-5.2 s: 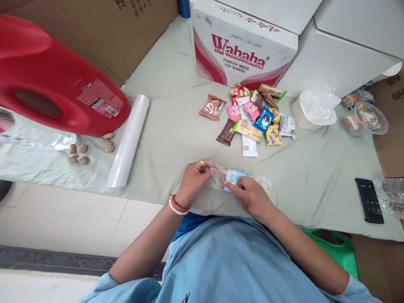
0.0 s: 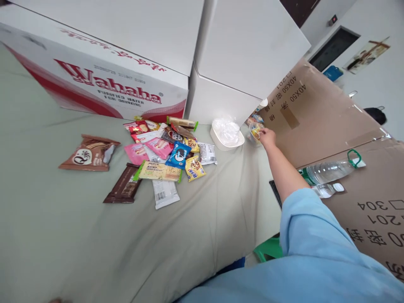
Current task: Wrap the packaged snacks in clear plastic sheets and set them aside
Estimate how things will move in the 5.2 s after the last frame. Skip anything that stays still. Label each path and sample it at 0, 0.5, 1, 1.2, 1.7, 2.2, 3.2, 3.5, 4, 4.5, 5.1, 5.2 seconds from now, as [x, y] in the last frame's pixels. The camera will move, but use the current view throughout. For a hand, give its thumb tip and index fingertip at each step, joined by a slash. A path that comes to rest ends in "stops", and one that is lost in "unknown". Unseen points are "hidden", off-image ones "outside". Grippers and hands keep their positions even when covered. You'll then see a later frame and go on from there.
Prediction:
clear plastic sheet: hidden hidden hidden [206, 169] [172, 217] [174, 224] [158, 232] [142, 241] [148, 248] [148, 244] [145, 262] [155, 251]
right hand: [259, 132]/[256, 132] [231, 132]/[229, 127] unknown

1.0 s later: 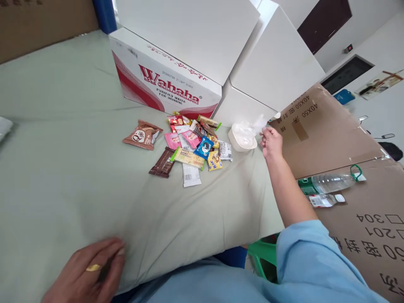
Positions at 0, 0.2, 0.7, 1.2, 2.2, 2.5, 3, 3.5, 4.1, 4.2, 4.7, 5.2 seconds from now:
clear plastic sheet: hidden [228, 161] [198, 193] [199, 200] [190, 200] [179, 204] [180, 212] [177, 211] [181, 218] [186, 214] [191, 232] [185, 231]

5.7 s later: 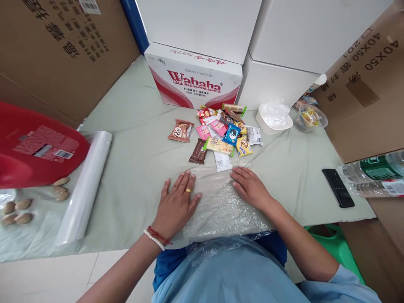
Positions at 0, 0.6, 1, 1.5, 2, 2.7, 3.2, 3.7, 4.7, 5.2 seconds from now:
black and white snack packet: [226, 119] [226, 119] [225, 120] [229, 157] [212, 192] [222, 196] stops
brown snack packet with red ends: [234, 116] [234, 116] [234, 116] [234, 116] [234, 116] [234, 116] [234, 116] [236, 118] [261, 184] [248, 212]
left hand: [200, 194]/[198, 175] [202, 197]/[196, 174] [202, 198]/[196, 174] [206, 200]/[196, 175] [205, 200]/[196, 173] [202, 221]/[201, 179] [193, 235]/[195, 191] [187, 241]/[200, 220] [205, 211]/[203, 197] [205, 209]/[194, 183]
right hand: [234, 182]/[230, 174] [233, 143]/[231, 143] [229, 126]/[224, 114] [237, 148]/[233, 150] [218, 199]/[209, 181] [243, 133]/[242, 127] unknown

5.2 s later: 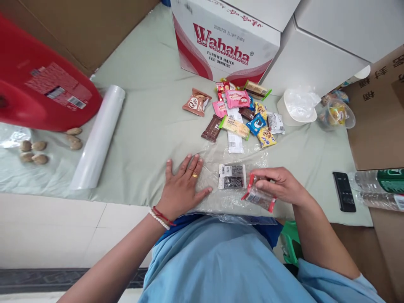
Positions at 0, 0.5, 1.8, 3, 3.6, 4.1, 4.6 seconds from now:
clear plastic sheet: [234, 185] [234, 185] [234, 185] [227, 184] [229, 171] stops
brown snack packet with red ends: [259, 195] [233, 176] [229, 176] [231, 174] [231, 174] [231, 174] [234, 175]
left hand: [211, 185]/[204, 159] [210, 189]/[200, 161] [210, 193]/[197, 162] [179, 207]/[198, 187] [188, 169]/[189, 173] [219, 195]/[230, 190] [228, 177]/[231, 171]
right hand: [252, 187]/[243, 182] [229, 189]/[228, 163] [228, 188]/[226, 166] [251, 220]/[244, 204] [262, 173]/[257, 172] [258, 155]/[254, 149] [239, 151]/[238, 151]

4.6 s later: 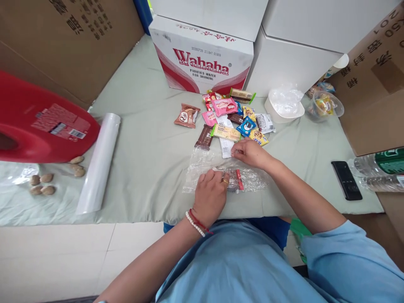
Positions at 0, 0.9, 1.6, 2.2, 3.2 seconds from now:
clear plastic sheet: [227, 173] [220, 180] [238, 178] [235, 180] [227, 173]
brown snack packet with red ends: [231, 179] [225, 179] [221, 178] [226, 177] [227, 173]
left hand: [225, 181]/[228, 175] [181, 163]/[183, 162] [229, 179]/[231, 180] [232, 194]/[237, 179] [227, 183]/[227, 173]
right hand: [233, 154]/[233, 155] [235, 187]/[217, 188] [232, 194]/[219, 196] [254, 179]/[253, 179] [232, 177]/[230, 179]

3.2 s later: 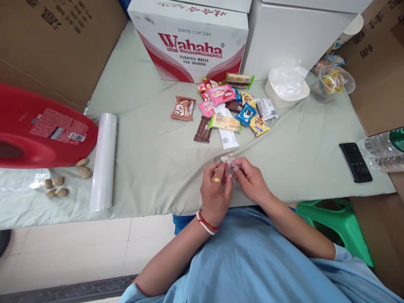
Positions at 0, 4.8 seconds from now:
brown snack packet with red ends: [227, 165] [360, 52]
right hand: [232, 168]/[231, 170] [252, 146]/[249, 146]

